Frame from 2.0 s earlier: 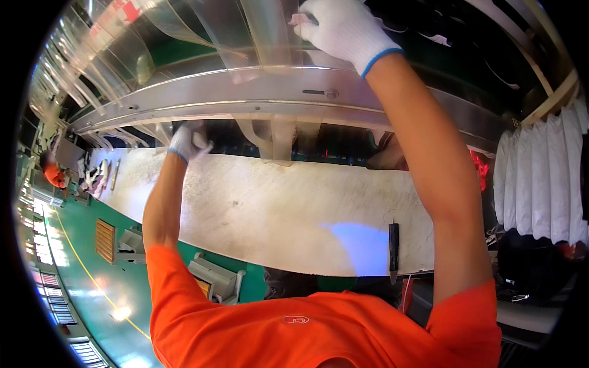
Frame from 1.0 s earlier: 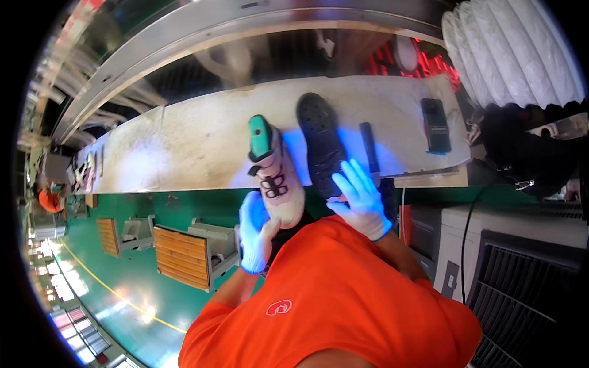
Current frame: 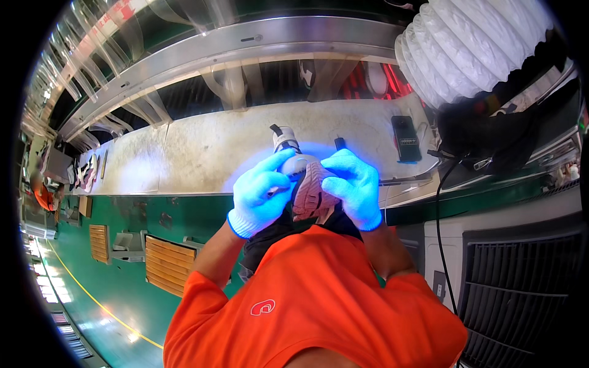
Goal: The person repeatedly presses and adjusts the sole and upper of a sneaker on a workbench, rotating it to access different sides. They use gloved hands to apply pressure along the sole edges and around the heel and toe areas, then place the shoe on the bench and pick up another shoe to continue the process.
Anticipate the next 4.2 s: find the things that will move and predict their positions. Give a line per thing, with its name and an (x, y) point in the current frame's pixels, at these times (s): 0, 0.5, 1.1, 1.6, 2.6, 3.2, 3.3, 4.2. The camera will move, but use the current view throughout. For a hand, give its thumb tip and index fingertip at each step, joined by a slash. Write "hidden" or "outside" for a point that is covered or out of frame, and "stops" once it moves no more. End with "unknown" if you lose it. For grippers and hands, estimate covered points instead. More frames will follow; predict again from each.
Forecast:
white sneaker upper on green last: (290, 155) (298, 167) (294, 167) (293, 165) (295, 161) (292, 161) (289, 161) (281, 167)
black and pink shoe sole: (311, 189) (306, 200) (302, 198) (305, 197) (286, 204) (280, 201) stops
left hand: (293, 182)/(288, 177) (308, 214)/(293, 196) (304, 209)/(287, 207) (304, 209)/(282, 197) (291, 212)/(284, 187) (272, 212)/(269, 182) (267, 212)/(266, 182) (268, 204)/(258, 180)
right hand: (322, 183)/(322, 166) (314, 205)/(320, 188) (304, 206)/(314, 194) (302, 200)/(315, 187) (283, 211)/(301, 167) (269, 206)/(291, 177) (266, 206)/(289, 176) (268, 217)/(291, 193)

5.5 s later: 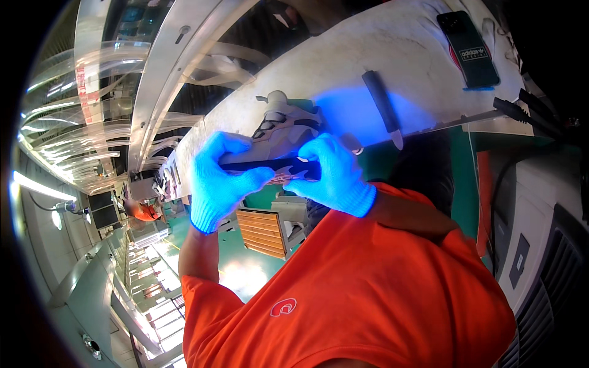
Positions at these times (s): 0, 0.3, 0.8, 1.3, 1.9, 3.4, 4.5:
white sneaker upper on green last: (281, 133) (280, 131) (272, 134) (270, 129) (281, 139) (276, 144) (299, 103)
black and pink shoe sole: (281, 168) (280, 166) (271, 169) (277, 167) (278, 168) (286, 174) (337, 123)
left hand: (273, 173)/(249, 148) (272, 176)/(247, 149) (262, 180)/(239, 155) (267, 162)/(255, 146) (275, 186)/(255, 151) (282, 182)/(266, 150) (325, 198)/(324, 164)
right hand: (289, 182)/(304, 154) (288, 179)/(301, 153) (283, 177)/(288, 135) (270, 174)/(269, 138) (290, 184)/(303, 150) (280, 185)/(281, 147) (341, 157)/(339, 114)

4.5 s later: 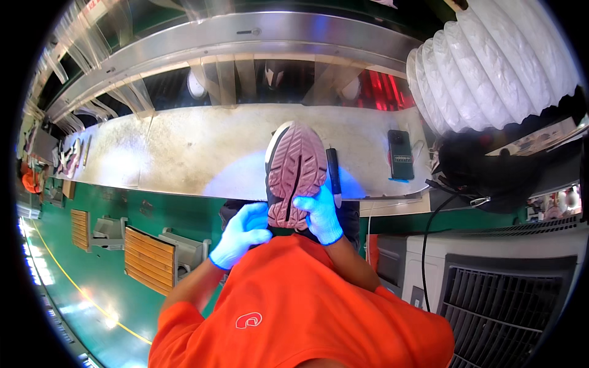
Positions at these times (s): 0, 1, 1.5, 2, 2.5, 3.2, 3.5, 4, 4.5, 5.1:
white sneaker upper on green last: (273, 147) (264, 191) (224, 189) (227, 197) (246, 199) (245, 196) (252, 205) (254, 191) (254, 167) (259, 171)
black and pink shoe sole: (296, 175) (260, 223) (217, 235) (231, 251) (265, 253) (262, 246) (245, 235) (249, 235) (283, 206) (263, 197)
left hand: (268, 233)/(265, 206) (282, 244)/(257, 220) (246, 249)/(216, 234) (220, 262)/(218, 245) (264, 259)/(249, 245) (277, 260)/(259, 233) (258, 244)/(239, 215) (255, 238)/(240, 222) (286, 210)/(285, 188) (253, 207)/(244, 185)
right hand: (293, 201)/(299, 169) (262, 230)/(270, 188) (203, 247)/(217, 200) (222, 260)/(212, 219) (258, 262)/(254, 228) (258, 256)/(255, 233) (254, 252)/(252, 220) (263, 253)/(262, 219) (280, 222)/(287, 184) (281, 206)/(284, 180)

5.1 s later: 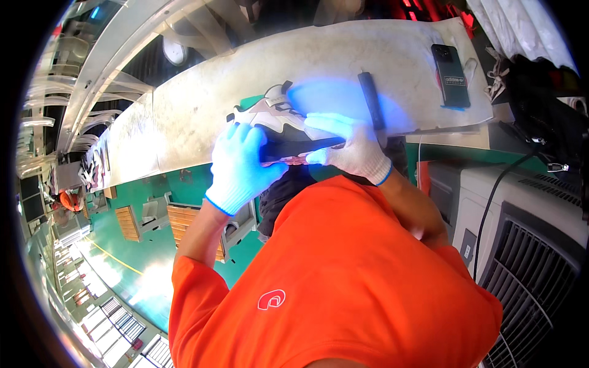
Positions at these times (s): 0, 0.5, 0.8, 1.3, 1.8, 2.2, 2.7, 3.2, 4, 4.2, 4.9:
white sneaker upper on green last: (276, 120) (275, 113) (262, 105) (273, 117) (284, 83) (306, 88) (312, 91) (306, 108) (369, 118) (377, 124) (342, 141)
black and pink shoe sole: (287, 150) (293, 147) (290, 145) (280, 149) (324, 86) (344, 90) (368, 85) (351, 108) (401, 120) (405, 124) (368, 167)
left hand: (279, 163)/(262, 142) (291, 164)/(270, 141) (298, 159)/(278, 128) (231, 140)/(227, 112) (285, 132)/(272, 76) (306, 128)/(295, 70) (309, 129)/(299, 67) (308, 143)/(304, 73) (340, 149)/(340, 101) (350, 149)/(345, 107) (346, 193)/(333, 135)
right hand: (310, 157)/(309, 123) (311, 159)/(308, 116) (295, 145)/(299, 121) (317, 120)/(325, 105) (352, 56)/(328, 46) (380, 73)/(355, 40) (365, 145)/(352, 45) (346, 183)/(349, 60) (424, 178)/(401, 66) (415, 157)/(405, 80) (380, 169)/(383, 119)

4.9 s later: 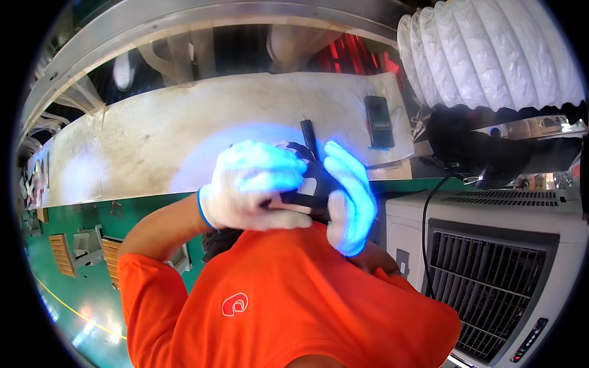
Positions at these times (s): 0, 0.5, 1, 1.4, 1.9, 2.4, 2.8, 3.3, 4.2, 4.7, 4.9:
white sneaker upper on green last: (299, 175) (235, 174) (214, 161) (210, 157) (204, 163) (211, 165) (216, 166) (210, 169) (256, 143) (253, 140) (253, 139)
black and pink shoe sole: (320, 195) (243, 211) (223, 192) (218, 194) (217, 199) (229, 209) (229, 200) (221, 203) (263, 172) stops
black-handled scraper tool: (309, 139) (309, 139) (293, 141) (250, 150) (237, 164) (239, 173) (255, 157) (242, 165) (292, 141) (276, 141) (277, 142)
left hand: (301, 219)/(296, 170) (234, 234)/(193, 160) (212, 221)/(179, 153) (224, 216)/(181, 148) (229, 208)/(190, 152) (238, 216)/(206, 171) (233, 217)/(199, 171) (228, 218)/(191, 173) (246, 180)/(218, 131) (245, 172)/(219, 123) (248, 171)/(216, 118)
right hand: (330, 197)/(332, 158) (307, 128)/(330, 110) (299, 106)/(289, 110) (272, 85)/(253, 100) (270, 97)/(249, 119) (269, 101)/(255, 130) (300, 90)/(267, 111) (262, 96)/(237, 120) (318, 109)/(290, 120) (293, 93)/(271, 114) (293, 91)/(274, 108)

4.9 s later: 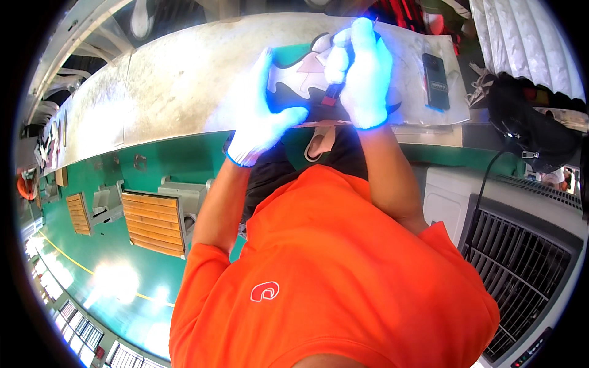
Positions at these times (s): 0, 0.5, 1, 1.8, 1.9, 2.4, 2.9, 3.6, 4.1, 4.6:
white sneaker upper on green last: (308, 75) (325, 81) (318, 59) (282, 80) (280, 77) (309, 67) (310, 64) (290, 69) (307, 75) (311, 75)
black and pink shoe sole: (318, 110) (339, 110) (312, 91) (291, 110) (289, 109) (317, 99) (315, 101) (305, 119) (306, 118) (312, 112)
black-handled scraper tool: (342, 75) (403, 65) (346, 63) (347, 47) (333, 37) (370, 48) (347, 62) (325, 72) (335, 85) (362, 86)
left hand: (299, 110)/(266, 51) (314, 112)/(294, 57) (298, 68)/(284, 53) (235, 108)/(227, 72) (235, 122)/(232, 71) (299, 114)/(307, 35) (306, 110)/(314, 38) (305, 129)/(310, 75) (305, 133)/(305, 82) (307, 125)/(308, 84)
right hand: (364, 24)/(341, 40) (392, 59)/(383, 47) (346, 70)/(355, 55) (325, 55)/(329, 61) (310, 52)/(321, 58) (352, 26)/(349, 39) (382, 27)/(355, 33) (351, 23)/(330, 48) (380, 49)/(358, 70) (399, 60)/(393, 62)

